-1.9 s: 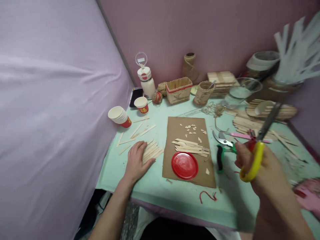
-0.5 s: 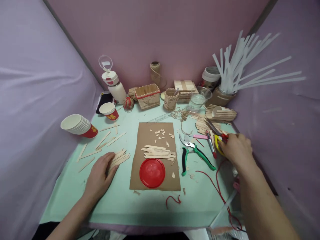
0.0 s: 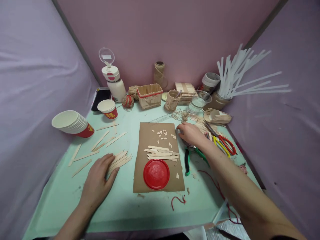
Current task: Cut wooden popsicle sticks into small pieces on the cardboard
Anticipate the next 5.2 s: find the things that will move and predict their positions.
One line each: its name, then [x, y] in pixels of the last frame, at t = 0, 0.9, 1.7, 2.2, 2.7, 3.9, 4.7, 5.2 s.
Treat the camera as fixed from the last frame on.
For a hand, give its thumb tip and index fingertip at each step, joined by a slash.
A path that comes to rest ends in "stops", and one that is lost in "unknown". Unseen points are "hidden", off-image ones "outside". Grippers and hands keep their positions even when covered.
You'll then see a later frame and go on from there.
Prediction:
left hand: [117, 168]/[116, 157] [118, 168]/[116, 157] [117, 168]/[116, 157] [117, 168]/[116, 157] [117, 168]/[116, 158] [117, 168]/[117, 158] [107, 175]/[108, 172] [115, 172]/[117, 173]
right hand: [181, 132]/[178, 130] [173, 128]/[169, 129] [167, 139]/[168, 140] [169, 134]/[169, 136] [175, 129]/[176, 130] [159, 141]/[162, 138] [196, 169]/[201, 167] [180, 171]/[181, 171]

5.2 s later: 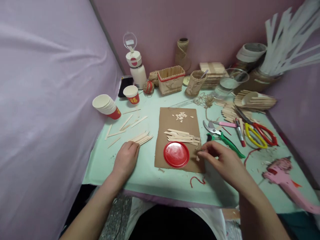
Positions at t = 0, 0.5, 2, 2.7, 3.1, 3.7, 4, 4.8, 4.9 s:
plain wooden popsicle stick: hidden [165, 115] [170, 121] [164, 132] [160, 125] [163, 124] stops
popsicle stick with angled tip: hidden [180, 134] [170, 124] [164, 133] [161, 126] [163, 124] stops
left hand: [139, 147]/[141, 148] [163, 121]/[162, 122] [170, 127]/[170, 127] [165, 125]/[165, 124] [155, 116]/[155, 116] [158, 118]/[158, 118] [158, 118]/[158, 118] [167, 123]/[166, 123] [165, 122]/[165, 123]
right hand: [202, 151]/[203, 152] [190, 137]/[188, 139] [171, 125]/[172, 128] [165, 136]/[169, 142] [171, 130]/[168, 130] [170, 131]/[166, 129] [170, 131]/[167, 130] [172, 127]/[173, 129] [174, 126]/[173, 128]

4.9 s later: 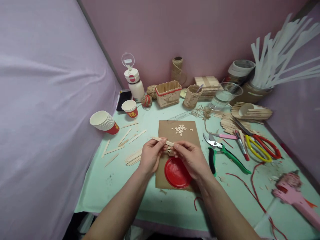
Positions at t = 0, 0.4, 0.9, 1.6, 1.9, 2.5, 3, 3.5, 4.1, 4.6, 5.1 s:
plain wooden popsicle stick: [165, 141] [165, 140] [167, 142] [168, 141] [167, 138] [164, 138] [138, 146] hidden hidden hidden hidden
popsicle stick with angled tip: [163, 141] [164, 140] [165, 142] [163, 141] [161, 141] [157, 141] [107, 137] [104, 137] [105, 137] [117, 133] [162, 143]
plain wooden popsicle stick: hidden hidden hidden hidden hidden hidden hidden hidden [139, 156] [154, 143] [168, 139]
left hand: [165, 139]/[165, 139] [160, 137]/[161, 137] [164, 137]/[163, 139] [167, 140]/[165, 138] [163, 138]/[162, 140] [159, 138]/[159, 140] [109, 133]/[111, 135] [105, 133]/[108, 135] [107, 133]/[108, 134] [121, 130]/[124, 132] [167, 142]/[168, 143]
right hand: [175, 144]/[174, 145] [182, 139]/[176, 142] [175, 143]/[174, 143] [177, 142]/[176, 144] [178, 141]/[176, 143] [174, 141]/[173, 143] [148, 137]/[145, 135] [147, 154]/[147, 153] [144, 155]/[146, 157] [160, 146]/[161, 150] [177, 144]/[177, 144]

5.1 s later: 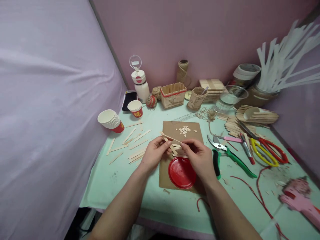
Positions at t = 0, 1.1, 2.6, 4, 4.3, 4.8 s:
left hand: [172, 141]/[173, 142] [170, 140]/[172, 138] [169, 143]/[167, 140] [160, 135]/[160, 134] stops
right hand: [182, 143]/[181, 144] [177, 151]/[173, 145] [180, 153]/[174, 145] [182, 150]/[178, 145] [180, 152]/[179, 148] [181, 150]/[178, 148]

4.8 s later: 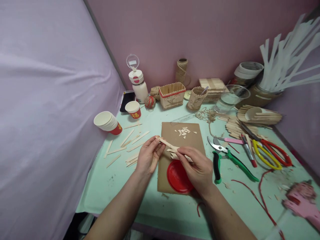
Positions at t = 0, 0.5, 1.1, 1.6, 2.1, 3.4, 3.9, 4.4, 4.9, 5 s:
scissors with yellow and red handles: [261, 145] [261, 145] [261, 145] [261, 145] [258, 142] [246, 224] [249, 226] outside outside outside
popsicle stick with angled tip: [169, 145] [171, 147] [183, 159] [195, 170] [194, 165] [213, 185] [215, 185] [228, 206] [245, 231] [246, 229]
plain wooden popsicle stick: [169, 144] [171, 146] [183, 158] [195, 170] [194, 165] [214, 184] [216, 185] [230, 206] [246, 231] [247, 229]
left hand: [159, 138]/[158, 137] [161, 140]/[159, 138] [205, 184]/[218, 185] [203, 164]/[205, 171] [202, 157]/[202, 161] [215, 190]/[221, 201] [220, 195]/[225, 205] [242, 216]/[233, 228] outside outside
right hand: [180, 154]/[177, 152] [185, 156]/[182, 155] [211, 180]/[208, 184] [255, 157]/[255, 153] [263, 151]/[268, 151] outside/[241, 214] outside/[243, 218] outside outside outside

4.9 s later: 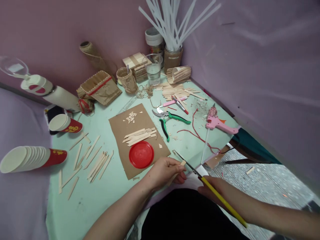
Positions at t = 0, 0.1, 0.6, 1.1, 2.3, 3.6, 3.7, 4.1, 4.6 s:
scissors with yellow and red handles: [204, 181] [205, 179] [179, 127] [162, 105] [161, 105] [150, 113] [144, 116] [136, 115] [146, 110]
popsicle stick with angled tip: [182, 165] [182, 163] [153, 148] [129, 135] hidden [93, 162] [91, 159] [129, 135] [134, 124]
plain wooden popsicle stick: [182, 164] [182, 162] [153, 147] [130, 134] [142, 132] hidden hidden hidden hidden
plain wooden popsicle stick: hidden hidden hidden hidden hidden [92, 166] [90, 164] [114, 134] [116, 135]
left hand: [191, 166]/[186, 175] [190, 164]/[187, 172] [160, 155]/[164, 157] [133, 134]/[135, 136] [139, 136]/[142, 129] [88, 165]/[92, 168] [91, 157]/[95, 161] [127, 131]/[129, 134] [115, 127]/[122, 121]
right hand: [193, 189]/[204, 194] [194, 184]/[206, 190] [168, 125]/[177, 138] [153, 103]/[160, 116] [151, 109]/[159, 115] [141, 121]/[152, 124] [133, 127]/[144, 127] [123, 128]/[136, 123] [131, 122]/[145, 119]

